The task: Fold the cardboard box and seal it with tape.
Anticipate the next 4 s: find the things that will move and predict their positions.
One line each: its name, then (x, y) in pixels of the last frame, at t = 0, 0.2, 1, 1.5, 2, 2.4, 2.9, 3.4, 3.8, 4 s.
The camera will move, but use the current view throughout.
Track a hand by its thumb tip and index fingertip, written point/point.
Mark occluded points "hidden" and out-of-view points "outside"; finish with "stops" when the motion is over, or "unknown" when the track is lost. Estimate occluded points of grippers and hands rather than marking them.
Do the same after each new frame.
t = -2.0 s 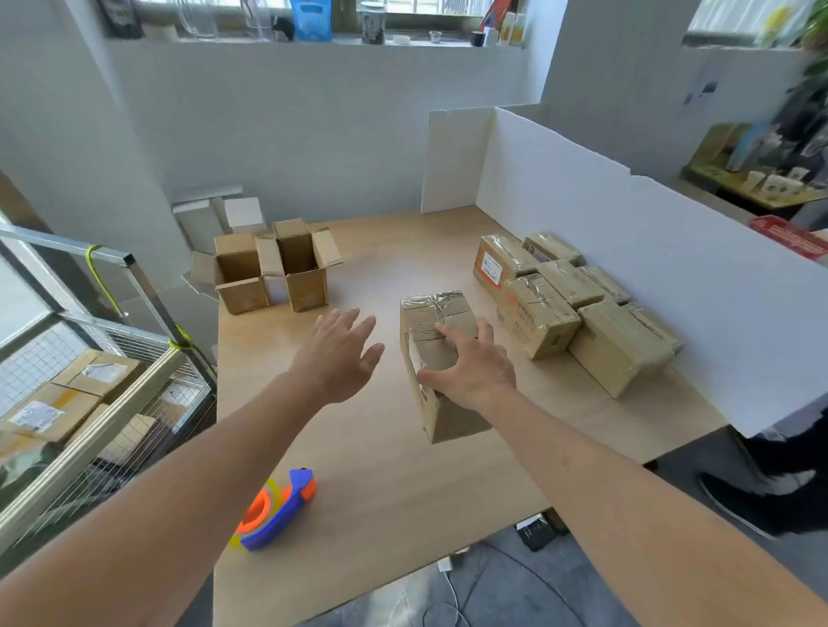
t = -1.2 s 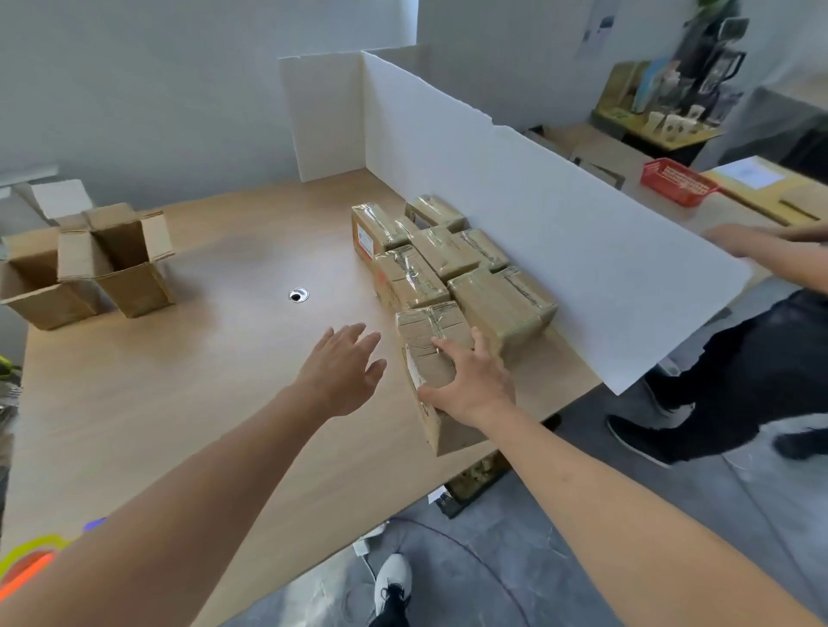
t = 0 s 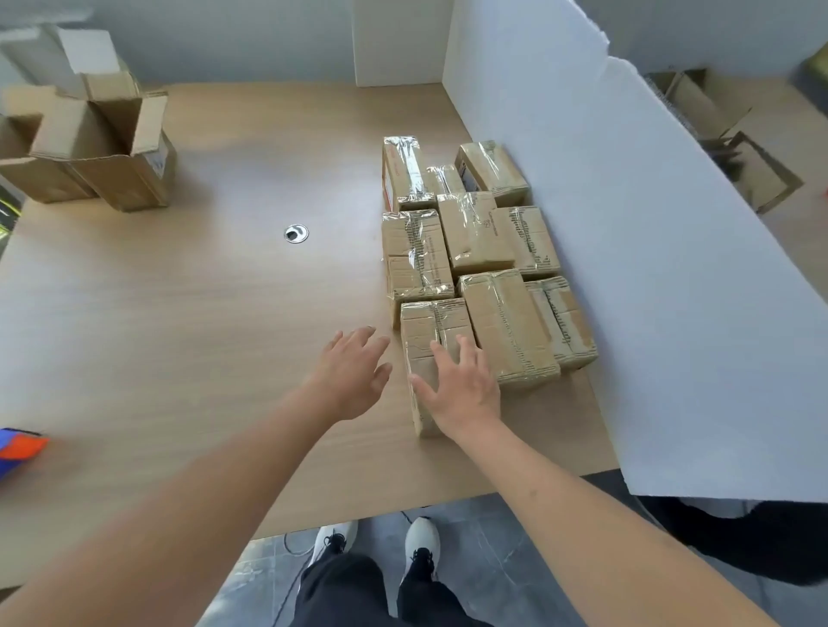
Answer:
small oblong cardboard box: (119, 155) (119, 155) (119, 155) (119, 155) (119, 155) (108, 135) (116, 155) (102, 244) (124, 342) (134, 361)
left hand: (387, 364)/(383, 338) (378, 357)/(373, 328) (43, 281)/(52, 249) outside outside outside/(5, 163) outside outside (11, 339)/outside (29, 358)/(17, 305)
right hand: (411, 374)/(436, 341) (407, 356)/(421, 323) (84, 259)/(132, 240) outside/(16, 218) (15, 183)/(47, 186) (43, 178)/(47, 146) (71, 187)/(62, 178) (69, 272)/(68, 278) (128, 359)/(134, 364) (169, 360)/(133, 341)

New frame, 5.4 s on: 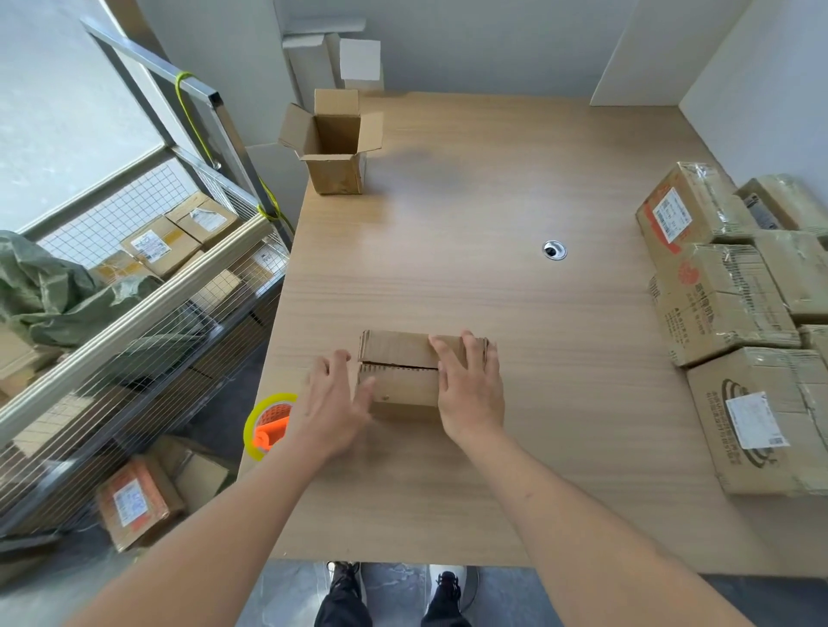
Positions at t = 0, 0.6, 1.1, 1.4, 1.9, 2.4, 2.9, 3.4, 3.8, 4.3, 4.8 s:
small oblong cardboard box: (417, 371) (420, 370) (411, 379) (409, 390) (420, 390) (420, 390) (420, 390) (420, 390) (420, 390) (409, 389) (404, 388)
blue and orange tape dispenser with yellow roll: (274, 427) (299, 424) (329, 362) (364, 360) (379, 365) (374, 367) (375, 367) (376, 368) (378, 369) (383, 369) (349, 381)
left hand: (372, 379)/(348, 357) (299, 459)/(308, 383) (326, 396)/(330, 328) (350, 402)/(380, 323) (367, 397)/(414, 328) (379, 396)/(416, 350) (376, 396)/(416, 350) (376, 400)/(422, 353) (377, 399)/(422, 353) (390, 394)/(428, 351) (351, 376)/(391, 347)
right hand: (446, 364)/(437, 337) (451, 372)/(439, 342) (443, 368)/(431, 343) (436, 389)/(453, 339) (441, 377)/(437, 374) (453, 374)/(447, 366) (513, 384)/(512, 381) (494, 378)/(489, 373) (476, 381)/(498, 354) (462, 356)/(459, 337) (458, 353)/(456, 336)

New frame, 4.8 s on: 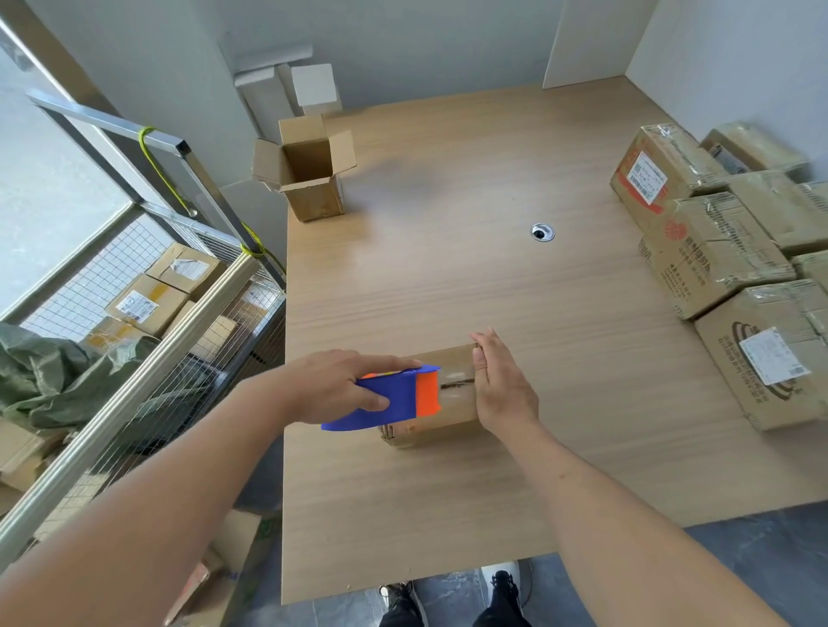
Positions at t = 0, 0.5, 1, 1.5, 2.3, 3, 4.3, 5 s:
small oblong cardboard box: (433, 394) (426, 393) (436, 389) (444, 384) (445, 382) (440, 380) (449, 388) (449, 388)
blue and orange tape dispenser with yellow roll: (382, 398) (300, 414) (329, 432) (319, 441) (319, 443) (312, 444) (395, 515) (393, 490)
left hand: (386, 393)/(420, 356) (304, 414)/(334, 385) (334, 430)/(358, 398) (318, 441)/(342, 396) (329, 428)/(350, 394) (301, 458)/(334, 393) (389, 512)/(412, 450) (387, 483)/(414, 434)
right hand: (480, 349)/(473, 333) (478, 349)/(472, 334) (483, 353)/(478, 329) (384, 391)/(415, 340) (381, 397)/(412, 342) (469, 438)/(412, 421) (543, 393)/(543, 397) (507, 403)/(500, 404)

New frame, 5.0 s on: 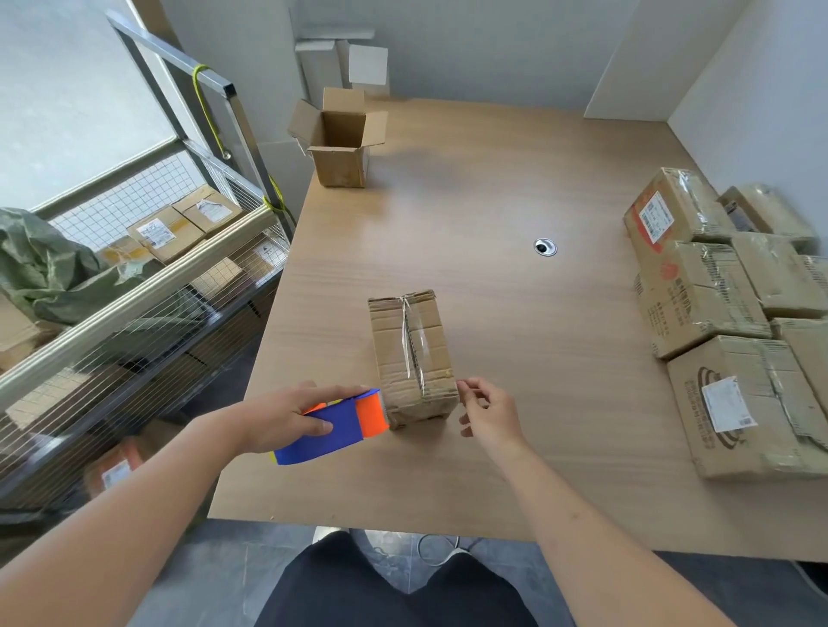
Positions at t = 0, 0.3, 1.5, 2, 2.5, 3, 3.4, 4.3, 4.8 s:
blue and orange tape dispenser with yellow roll: (331, 428) (333, 431) (314, 442) (312, 441) (317, 449) (306, 449) (311, 442) (296, 421) (285, 374)
left hand: (328, 422)/(364, 383) (329, 425)/(366, 386) (310, 439)/(341, 394) (308, 439)/(338, 395) (325, 435)/(347, 393) (315, 436)/(338, 399) (329, 424)/(351, 393) (315, 404)/(335, 372) (289, 372)/(308, 325)
right hand: (461, 384)/(454, 382) (484, 368)/(479, 351) (396, 410)/(380, 368) (395, 414)/(378, 369) (391, 404)/(375, 367) (391, 404)/(375, 368) (391, 405)/(376, 369) (375, 414)/(373, 374) (385, 392)/(384, 338)

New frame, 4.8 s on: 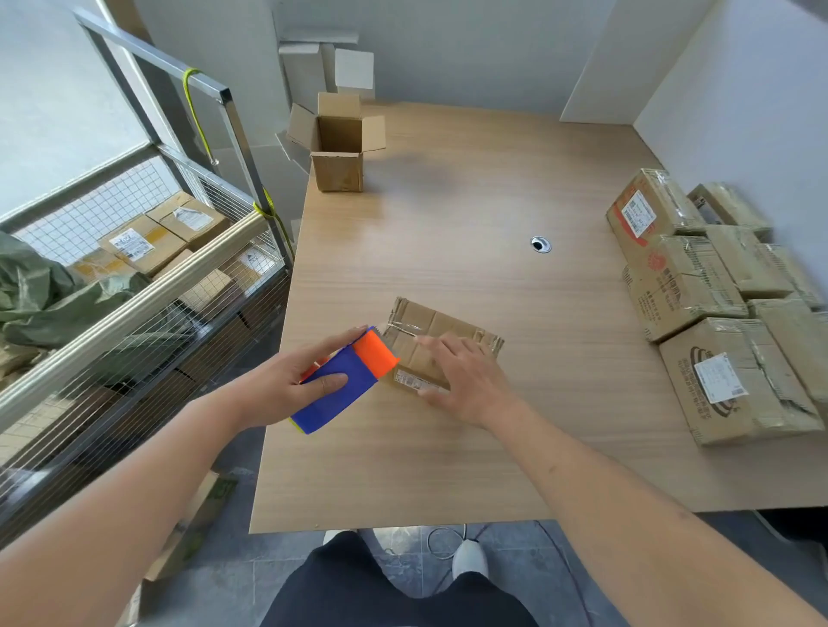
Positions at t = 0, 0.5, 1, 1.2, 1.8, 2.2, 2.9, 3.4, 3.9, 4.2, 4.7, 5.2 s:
small oblong cardboard box: (440, 346) (434, 340) (461, 351) (462, 353) (429, 341) (410, 354) stops
blue and orange tape dispenser with yellow roll: (342, 380) (313, 350) (336, 348) (342, 356) (359, 360) (362, 367) (390, 430) (341, 451) (344, 433) (343, 429) (347, 437) (328, 450)
left hand: (346, 377)/(358, 331) (315, 358)/(333, 307) (337, 353)/(350, 301) (341, 363)/(354, 309) (347, 376)/(368, 311) (347, 395)/(373, 319) (377, 428)/(404, 367) (340, 433)/(369, 392) (347, 415)/(375, 381) (344, 413)/(372, 380) (341, 431)/(366, 391) (337, 429)/(357, 393)
right hand: (426, 391)/(420, 339) (442, 393)/(421, 342) (489, 385)/(449, 358) (488, 382)/(448, 365) (420, 390)/(419, 342) (412, 358)/(406, 337) (419, 379)/(418, 382) (480, 374)/(479, 377) (460, 372)/(457, 376) (478, 371)/(478, 359) (416, 399)/(394, 363) (399, 411)/(388, 366)

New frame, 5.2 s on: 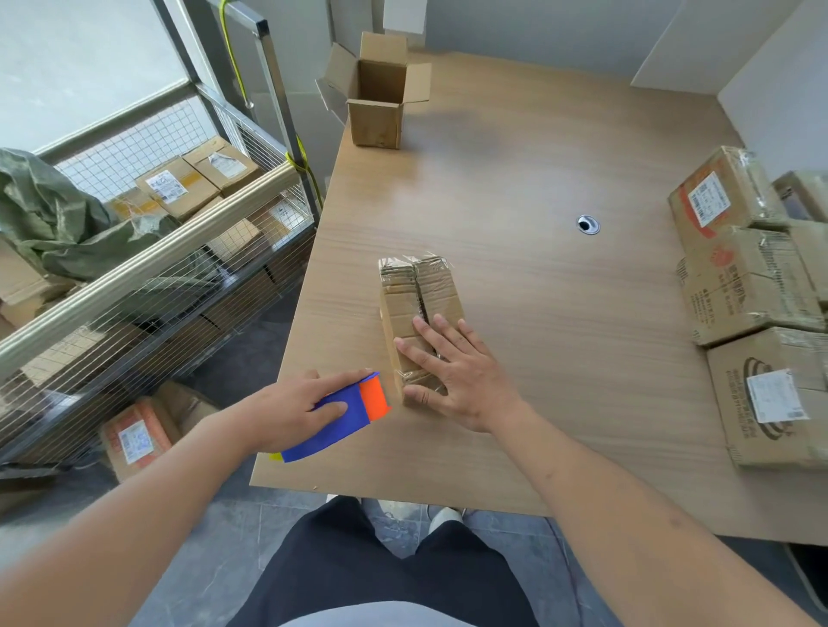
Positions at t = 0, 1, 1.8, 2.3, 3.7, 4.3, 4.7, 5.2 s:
small oblong cardboard box: (423, 327) (425, 322) (424, 326) (426, 319) (433, 314) (435, 314) (434, 314) (442, 314)
blue and orange tape dispenser with yellow roll: (331, 418) (339, 378) (325, 388) stops
left hand: (343, 397)/(367, 362) (375, 394)/(367, 343) (405, 364)/(410, 335) (417, 387)/(419, 340) (429, 380)/(426, 331) (443, 383)/(428, 340) (443, 373)/(428, 342) (445, 379)/(434, 327)
right hand: (410, 387)/(404, 338) (397, 368)/(406, 342) (436, 387)/(434, 351) (446, 368)/(439, 352) (470, 366)/(464, 360) (485, 371)/(479, 349) (480, 366)/(477, 359) (486, 369)/(483, 358)

